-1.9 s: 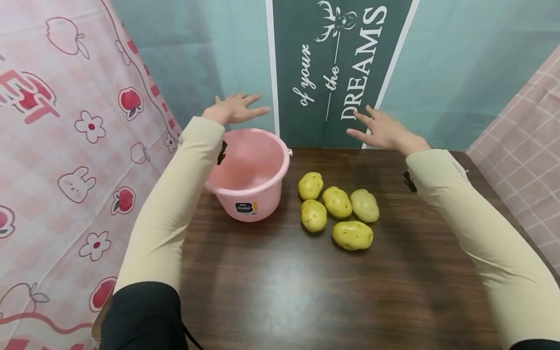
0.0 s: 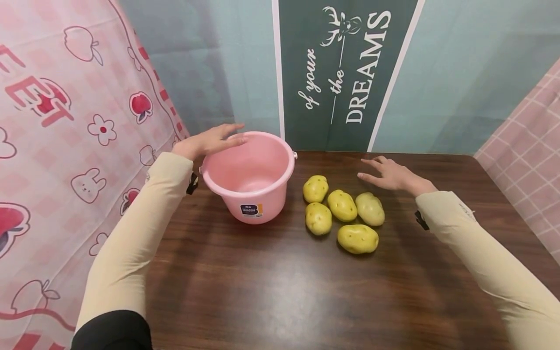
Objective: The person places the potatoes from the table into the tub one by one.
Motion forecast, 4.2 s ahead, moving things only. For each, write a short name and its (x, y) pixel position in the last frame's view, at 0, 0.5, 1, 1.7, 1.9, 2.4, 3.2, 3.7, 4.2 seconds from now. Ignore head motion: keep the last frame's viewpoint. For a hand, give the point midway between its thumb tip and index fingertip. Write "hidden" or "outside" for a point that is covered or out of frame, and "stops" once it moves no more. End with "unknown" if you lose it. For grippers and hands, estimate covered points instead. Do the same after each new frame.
pale yellow potato: (370, 209) (370, 209) (370, 209) (370, 209) (370, 209) (370, 211) (372, 200) (358, 189) (341, 184)
right hand: (369, 168) (367, 180) (366, 190) (367, 198) (367, 199) (366, 204) (369, 192) (354, 183) (336, 179)

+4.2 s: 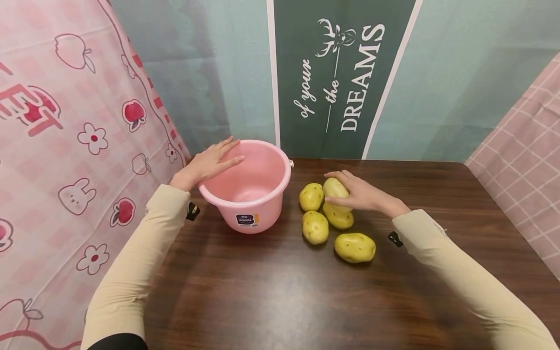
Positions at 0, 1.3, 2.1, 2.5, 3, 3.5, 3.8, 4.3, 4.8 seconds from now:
pale yellow potato: (337, 193) (324, 188) (321, 183) (319, 180) (317, 176) (315, 169) (309, 167) (298, 164) (293, 163)
right hand: (332, 189) (318, 183) (316, 177) (314, 175) (311, 169) (310, 162) (304, 160) (291, 157) (286, 156)

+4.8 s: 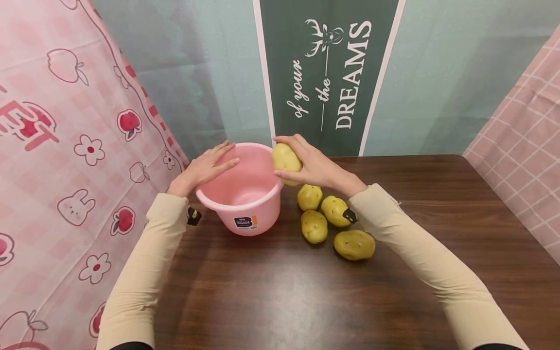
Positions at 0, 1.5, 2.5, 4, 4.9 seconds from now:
pale yellow potato: (287, 163) (269, 160) (253, 198) stops
right hand: (280, 156) (261, 153) (275, 155) (306, 170) (305, 179)

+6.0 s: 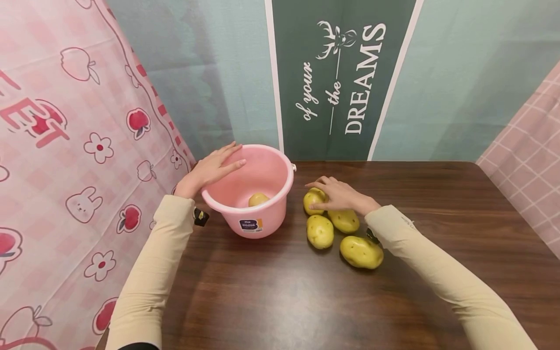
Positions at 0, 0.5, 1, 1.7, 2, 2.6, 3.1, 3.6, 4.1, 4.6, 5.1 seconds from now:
small bright yellow potato: (315, 201) (315, 201) (315, 201) (315, 201) (315, 201) (314, 200) (314, 196) (314, 192) (314, 188) (314, 182) (315, 180)
right hand: (314, 197) (314, 201) (314, 202) (314, 202) (314, 202) (312, 200) (313, 196) (314, 191) (313, 188) (313, 182) (313, 179)

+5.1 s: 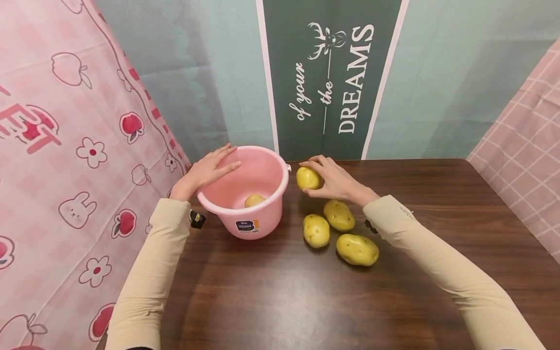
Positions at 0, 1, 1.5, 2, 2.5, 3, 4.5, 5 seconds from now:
small bright yellow potato: (309, 179) (308, 171) (306, 166) (302, 162) (299, 160) (295, 160) (277, 164) (274, 166)
right hand: (308, 179) (308, 170) (306, 164) (302, 161) (298, 159) (293, 159) (276, 164) (274, 166)

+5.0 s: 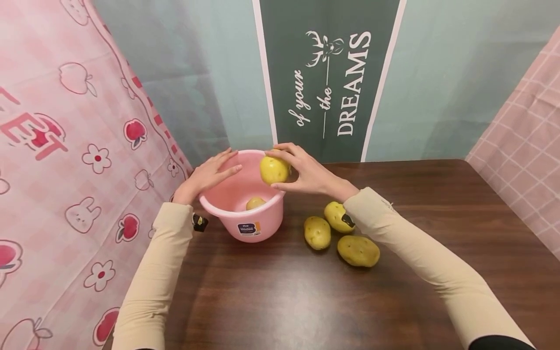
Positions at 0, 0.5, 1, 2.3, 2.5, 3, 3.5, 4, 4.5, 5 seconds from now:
small bright yellow potato: (275, 170) (272, 172) (258, 206) stops
right hand: (275, 170) (275, 172) (287, 174) (302, 183) (303, 186) (303, 193) (304, 201) (305, 212) (306, 217) (308, 223)

